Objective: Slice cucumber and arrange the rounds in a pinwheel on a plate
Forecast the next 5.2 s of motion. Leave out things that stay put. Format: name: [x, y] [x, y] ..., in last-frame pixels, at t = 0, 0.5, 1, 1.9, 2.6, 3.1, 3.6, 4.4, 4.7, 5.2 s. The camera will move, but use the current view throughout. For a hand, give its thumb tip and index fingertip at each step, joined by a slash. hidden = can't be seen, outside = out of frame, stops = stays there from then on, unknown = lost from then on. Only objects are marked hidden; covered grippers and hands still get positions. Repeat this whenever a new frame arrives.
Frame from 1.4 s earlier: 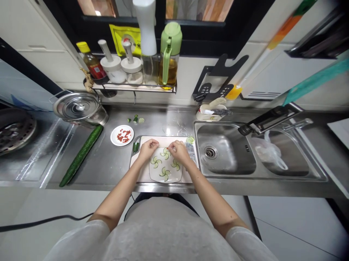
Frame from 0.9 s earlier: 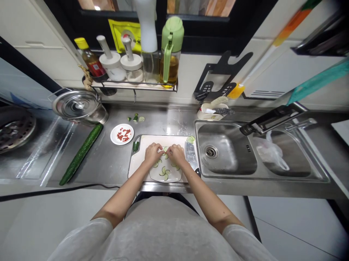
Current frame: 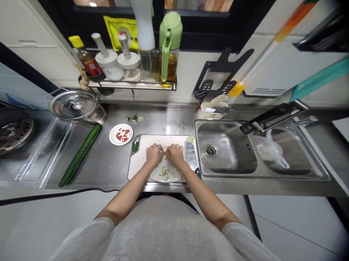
small red garnish piece: hidden hidden hidden hidden hidden hidden hidden [126, 134] [148, 142] [169, 153]
left hand: [164, 151]/[162, 151] [163, 151]/[161, 150] [164, 151]/[162, 151] [143, 144]/[143, 143] [118, 130]/[119, 129] [116, 127]/[118, 129] [116, 131]/[118, 133] [128, 133]/[127, 134] [147, 142]/[148, 142] [167, 151]/[168, 151]
right hand: [167, 151]/[168, 152] [168, 150]/[168, 151] [167, 150]/[167, 152] [180, 152]/[180, 154] [181, 156]/[181, 157] [184, 156]/[183, 157] [180, 158]/[180, 159] [178, 160]/[177, 162] [171, 156]/[170, 158] [172, 152]/[172, 154]

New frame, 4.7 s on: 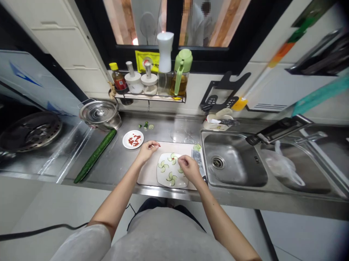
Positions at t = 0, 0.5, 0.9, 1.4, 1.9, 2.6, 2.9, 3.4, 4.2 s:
small red garnish piece: [159, 146] [178, 156] [180, 159] [184, 170] stops
left hand: [158, 145]/[159, 146] [176, 155]/[177, 156] [178, 158]/[179, 158] [179, 167]/[178, 166] [183, 168]/[181, 168] [183, 168]/[181, 168] [180, 166]/[179, 167] [175, 162]/[174, 161] [135, 138]/[135, 138]
right hand: [180, 159]/[178, 161] [180, 156]/[180, 158] [182, 158]/[182, 161] [186, 169]/[186, 172] [185, 169]/[185, 172] [185, 169]/[185, 171] [189, 167]/[188, 169] [192, 165]/[191, 166] [196, 159]/[196, 160]

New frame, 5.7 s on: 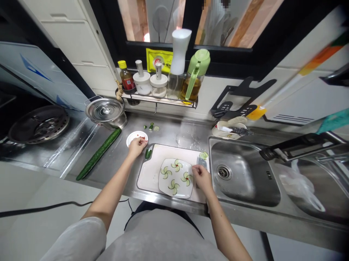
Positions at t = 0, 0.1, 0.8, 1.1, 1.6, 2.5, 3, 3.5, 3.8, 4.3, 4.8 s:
small red garnish piece: [146, 140] [153, 146] [174, 170] [175, 177] [175, 184] [174, 188] stops
left hand: [147, 142]/[145, 142] [153, 146]/[152, 147] [172, 170]/[172, 170] [173, 176]/[172, 176] [174, 186]/[173, 185] [171, 185]/[170, 184] [172, 186]/[171, 185] [172, 183]/[172, 181] [167, 175]/[167, 173] [152, 159]/[153, 158] [138, 142]/[137, 142]
right hand: [194, 168]/[192, 169] [190, 168]/[189, 170] [177, 171]/[175, 171] [177, 178]/[176, 180] [177, 185]/[176, 187] [175, 187]/[176, 190] [175, 187]/[176, 189] [179, 184]/[178, 185] [182, 181]/[181, 179] [182, 178]/[181, 175] [184, 175]/[182, 172]

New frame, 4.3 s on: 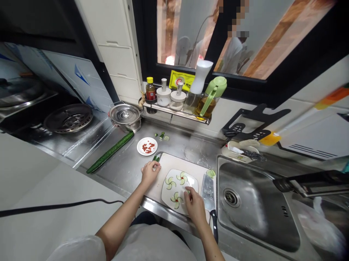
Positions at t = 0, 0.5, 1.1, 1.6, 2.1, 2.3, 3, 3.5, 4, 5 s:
small red garnish piece: hidden hidden hidden [150, 146] [178, 189] [178, 196] [173, 197] [175, 185] [170, 183] [170, 183]
left hand: [159, 166]/[159, 165] [148, 147]/[147, 147] [150, 147]/[148, 147] [150, 146]/[150, 146] [177, 188]/[177, 189] [177, 196]/[176, 197] [172, 197]/[172, 199] [163, 177]/[163, 177] [165, 179]/[164, 177] [167, 181]/[166, 179]
right hand: [186, 191]/[185, 188] [188, 188]/[187, 186] [190, 188]/[187, 185] [189, 189]/[187, 187] [181, 191]/[179, 192] [179, 197]/[177, 200] [175, 199]/[174, 202] [177, 185]/[176, 188] [172, 182]/[172, 184] [172, 182]/[172, 183]

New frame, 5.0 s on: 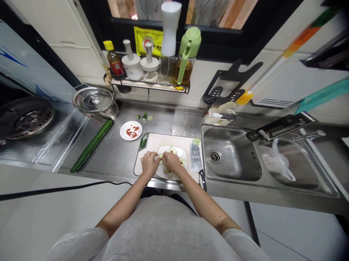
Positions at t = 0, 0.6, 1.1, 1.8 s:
left hand: [159, 157]/[158, 155] [153, 155]/[153, 154] [152, 162]/[151, 158] [156, 168]/[155, 162]
right hand: [164, 157]/[164, 158] [177, 151]/[175, 152] [188, 169]/[187, 166] [188, 172]/[187, 167]

